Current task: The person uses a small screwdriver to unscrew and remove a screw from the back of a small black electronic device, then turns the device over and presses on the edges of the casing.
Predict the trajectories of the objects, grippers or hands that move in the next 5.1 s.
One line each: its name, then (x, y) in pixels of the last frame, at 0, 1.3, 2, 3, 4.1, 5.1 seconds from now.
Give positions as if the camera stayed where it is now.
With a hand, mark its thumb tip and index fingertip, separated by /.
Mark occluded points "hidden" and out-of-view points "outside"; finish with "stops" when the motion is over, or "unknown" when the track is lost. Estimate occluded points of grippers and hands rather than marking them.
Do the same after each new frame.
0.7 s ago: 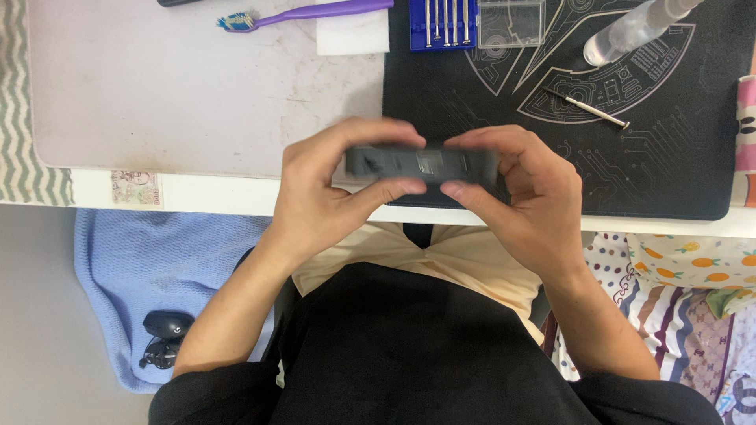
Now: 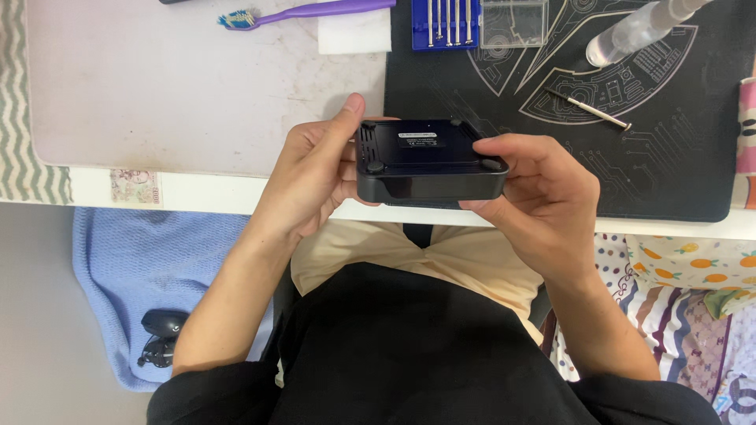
small black TV box: (431, 161) (432, 185) (391, 163) (354, 168) (373, 184) (456, 189)
left hand: (357, 103)/(401, 129) (399, 195)/(393, 165) (343, 192)/(334, 185) (306, 198)/(294, 186) (327, 180)/(341, 169) (420, 170)/(431, 172)
right hand: (461, 199)/(484, 146) (457, 144)/(464, 184) (440, 133)/(410, 118) (378, 178)/(376, 120) (409, 172)/(410, 164) (501, 175)/(499, 187)

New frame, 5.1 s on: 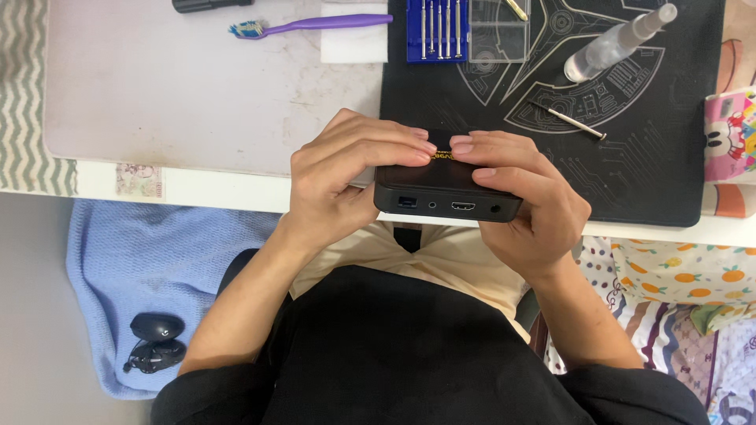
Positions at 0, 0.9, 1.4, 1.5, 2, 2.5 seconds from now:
small black TV box: (446, 179) (460, 179) (458, 177) (455, 177) (417, 135) (398, 105)
left hand: (414, 160)/(424, 163) (430, 156)/(440, 162) (428, 157)/(438, 157) (427, 159)/(436, 157) (412, 159)/(391, 115) (363, 117)/(398, 92)
right hand: (487, 169)/(484, 177) (500, 169)/(499, 179) (486, 170)/(493, 175) (486, 170)/(492, 175) (438, 184)/(490, 115) (413, 195)/(410, 149)

